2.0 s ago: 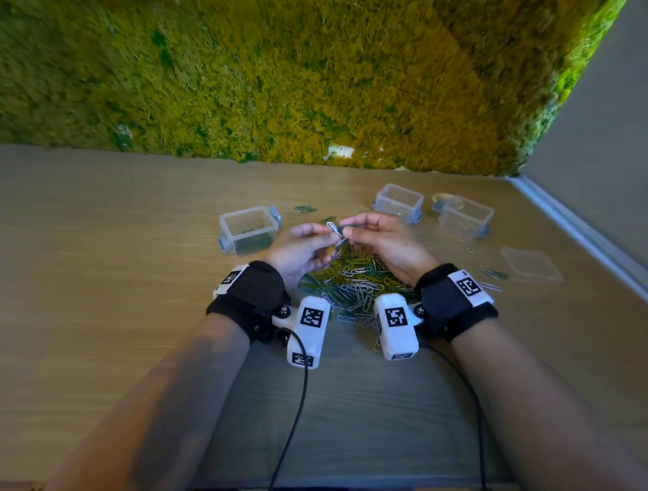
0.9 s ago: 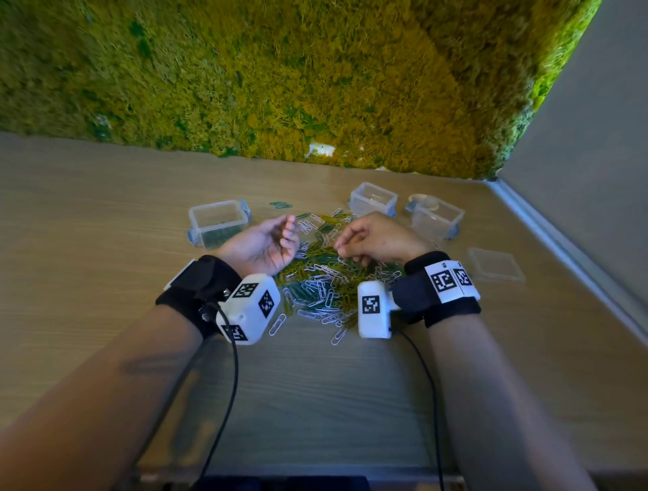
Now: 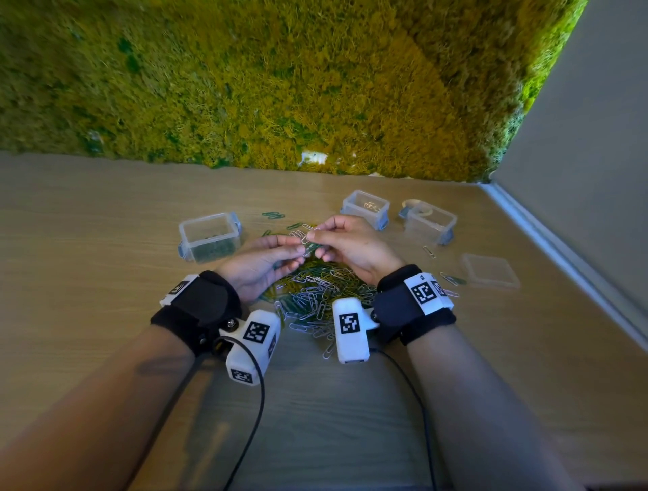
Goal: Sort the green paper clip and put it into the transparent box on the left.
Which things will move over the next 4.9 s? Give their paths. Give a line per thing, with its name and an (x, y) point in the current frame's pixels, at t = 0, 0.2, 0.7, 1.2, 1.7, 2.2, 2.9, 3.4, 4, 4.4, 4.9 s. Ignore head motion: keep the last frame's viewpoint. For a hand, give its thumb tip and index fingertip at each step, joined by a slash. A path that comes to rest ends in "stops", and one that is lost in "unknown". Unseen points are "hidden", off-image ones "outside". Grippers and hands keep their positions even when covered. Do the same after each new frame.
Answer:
bunch of green paper clips: hidden hidden (288, 264) (277, 260) (266, 256) (274, 260) (286, 266) (277, 262) (266, 258) (267, 262) (282, 263)
white paper clip: (306, 243) (305, 242) (296, 230) hidden hidden hidden hidden hidden hidden hidden hidden
left hand: (304, 250)/(305, 241) (296, 245)/(300, 237) (296, 233)/(328, 248) (277, 234)/(273, 233) (283, 225)/(291, 232) (306, 242)/(302, 248) (292, 238)/(316, 241) (298, 241)/(296, 241) (283, 236)/(301, 232) (297, 231)/(300, 235) (300, 236)/(316, 238)
right hand: (307, 237)/(313, 234) (318, 235)/(323, 231) (303, 228)/(305, 225) (310, 274)/(304, 255) (322, 238)/(315, 231) (315, 238)/(307, 229) (304, 229)/(291, 229) (359, 289)/(346, 263) (337, 269)/(323, 252) (329, 248)/(319, 243) (325, 246)/(306, 222)

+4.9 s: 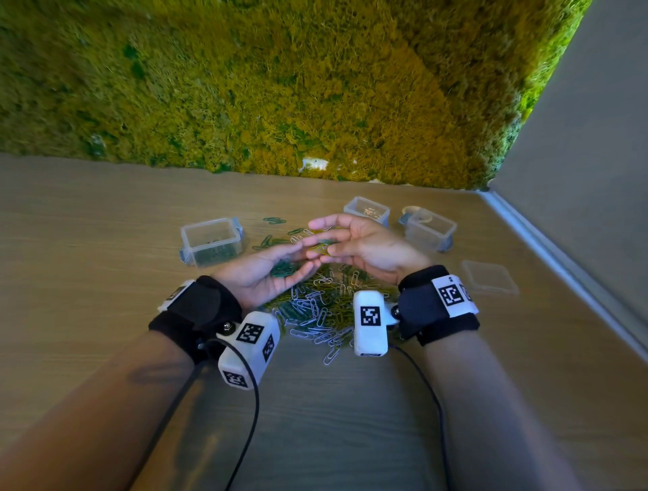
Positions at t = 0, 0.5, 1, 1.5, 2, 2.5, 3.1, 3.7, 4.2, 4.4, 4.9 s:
bunch of green paper clips: (283, 268) (289, 272) (285, 266) (284, 272) (277, 265) (280, 253) (289, 261) (292, 268) (287, 265) (277, 259) (275, 265)
white paper clip: hidden hidden hidden hidden hidden hidden (352, 247) (323, 246) (329, 237) hidden hidden
left hand: (302, 242)/(318, 244) (313, 249)/(322, 254) (302, 245)/(316, 247) (305, 250)/(317, 248) (294, 244)/(308, 243) (280, 247)/(293, 238) (307, 250)/(311, 238) (312, 246)/(324, 248) (308, 244)/(309, 250) (292, 235)/(295, 235) (307, 240)/(305, 240)
right hand: (326, 252)/(308, 228) (316, 251)/(308, 235) (328, 238)/(322, 229) (313, 259)/(310, 248) (336, 253)/(337, 252) (432, 285)/(440, 286) (349, 258)/(345, 252) (331, 246)/(325, 241) (334, 239)/(329, 235) (349, 238)/(346, 240) (341, 279)/(341, 271)

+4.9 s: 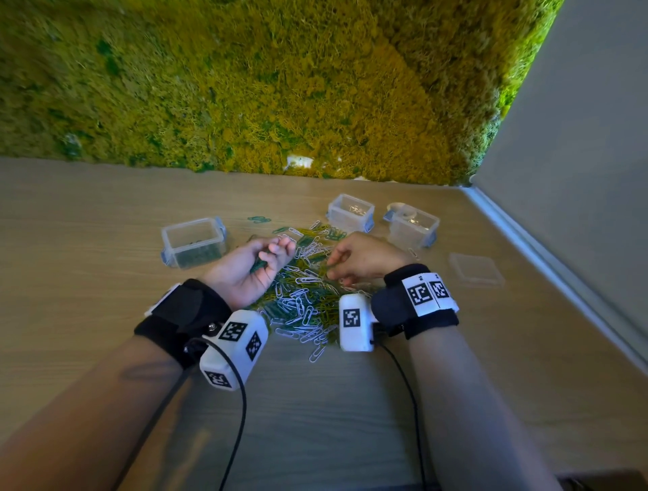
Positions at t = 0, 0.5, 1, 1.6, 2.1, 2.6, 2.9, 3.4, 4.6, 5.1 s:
bunch of green paper clips: (259, 264) (280, 267) (277, 267) (268, 259) (266, 267) (274, 266) (275, 268) (268, 265) (260, 259) (272, 266)
left hand: (291, 238)/(289, 238) (296, 241)/(308, 247) (299, 249)/(303, 250) (275, 234)/(289, 232) (283, 244)/(299, 238) (298, 246)/(303, 246) (300, 253)/(302, 247) (293, 247)/(291, 244) (263, 232)/(283, 230) (291, 244)/(303, 245)
right hand: (327, 276)/(326, 269) (317, 251)/(310, 247) (302, 261)/(296, 248) (382, 294)/(400, 293) (327, 270)/(324, 261) (321, 243)/(305, 238) (315, 244)/(302, 235) (313, 239)/(306, 238) (301, 256)/(302, 255) (307, 241)/(299, 234)

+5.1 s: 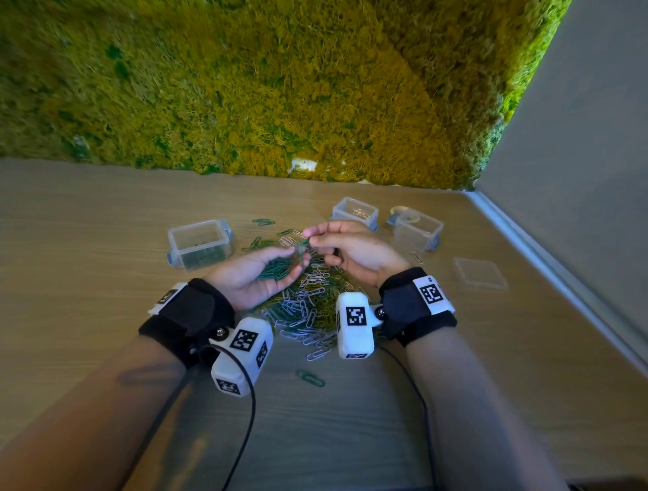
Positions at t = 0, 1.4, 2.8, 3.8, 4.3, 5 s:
left hand: (295, 246)/(307, 248) (220, 214)/(231, 225) (219, 234)/(229, 231) (220, 224)/(244, 229) (221, 230)/(225, 228) (215, 231)/(215, 229)
right hand: (312, 244)/(303, 237) (318, 238)/(309, 230) (262, 217)/(248, 207) (255, 223)/(253, 223) (266, 257)/(268, 249) (238, 250)/(246, 245)

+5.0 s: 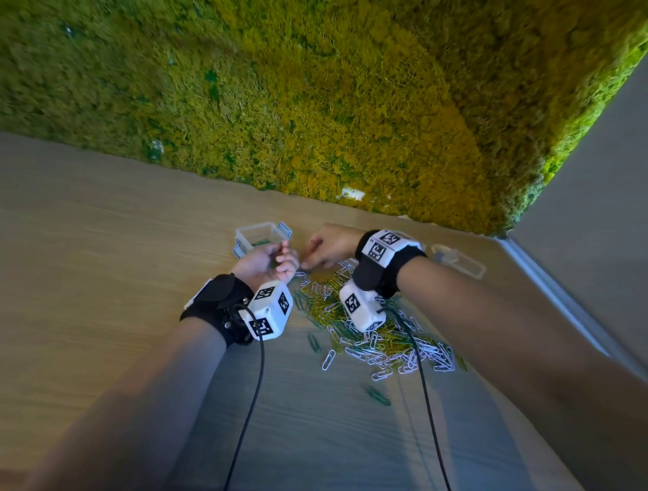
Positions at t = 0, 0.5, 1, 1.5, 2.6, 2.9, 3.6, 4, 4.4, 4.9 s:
small bunch of green paper clips: (273, 260) (270, 265) (275, 265) (280, 265) (274, 264) (279, 265) (290, 269) hidden hidden hidden
left hand: (283, 246)/(290, 245) (280, 249)/(279, 249) (282, 246)/(282, 247) (283, 240)/(298, 244) (286, 247)/(291, 247) (286, 247)/(286, 249) (301, 250)/(318, 253) (295, 250)/(292, 250) stops
right hand: (303, 267)/(307, 262) (322, 259)/(324, 260) (303, 277)/(321, 275) (310, 244)/(319, 251) (304, 285)/(314, 283) (302, 298)/(311, 296) (317, 242)/(325, 243) (310, 312)/(311, 305) (323, 287)/(312, 279) (309, 352)/(330, 347)

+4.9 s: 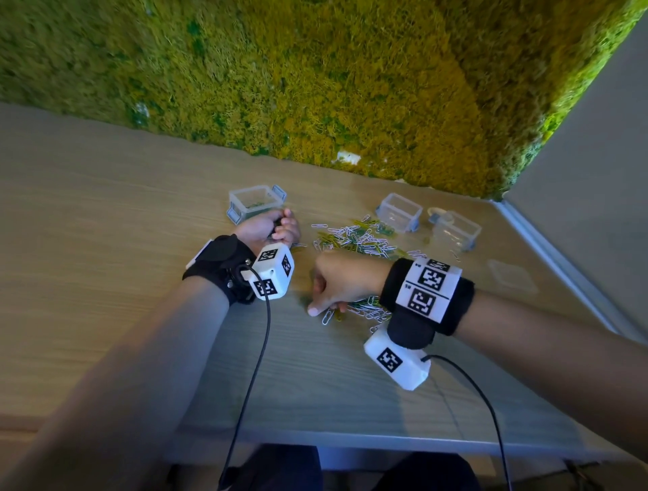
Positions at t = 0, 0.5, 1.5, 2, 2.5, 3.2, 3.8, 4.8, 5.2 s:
pile of mixed paper clips: (359, 265) (359, 265) (359, 265) (379, 278) (375, 274) (371, 277) stops
left hand: (289, 213)/(289, 214) (298, 213)/(312, 218) (272, 147)/(275, 166) (368, 289)/(364, 244) (344, 235)/(354, 236) (338, 234)/(356, 222) (341, 251)/(358, 221) (338, 234)/(353, 230) (350, 232)/(358, 221)
right hand: (309, 309)/(329, 305) (317, 230)/(326, 234) (418, 231)/(411, 224) (373, 282)/(364, 249) (400, 260)/(380, 241) (397, 238)/(383, 226) (370, 258)/(370, 258) (408, 245)/(402, 243) (391, 279)/(394, 276)

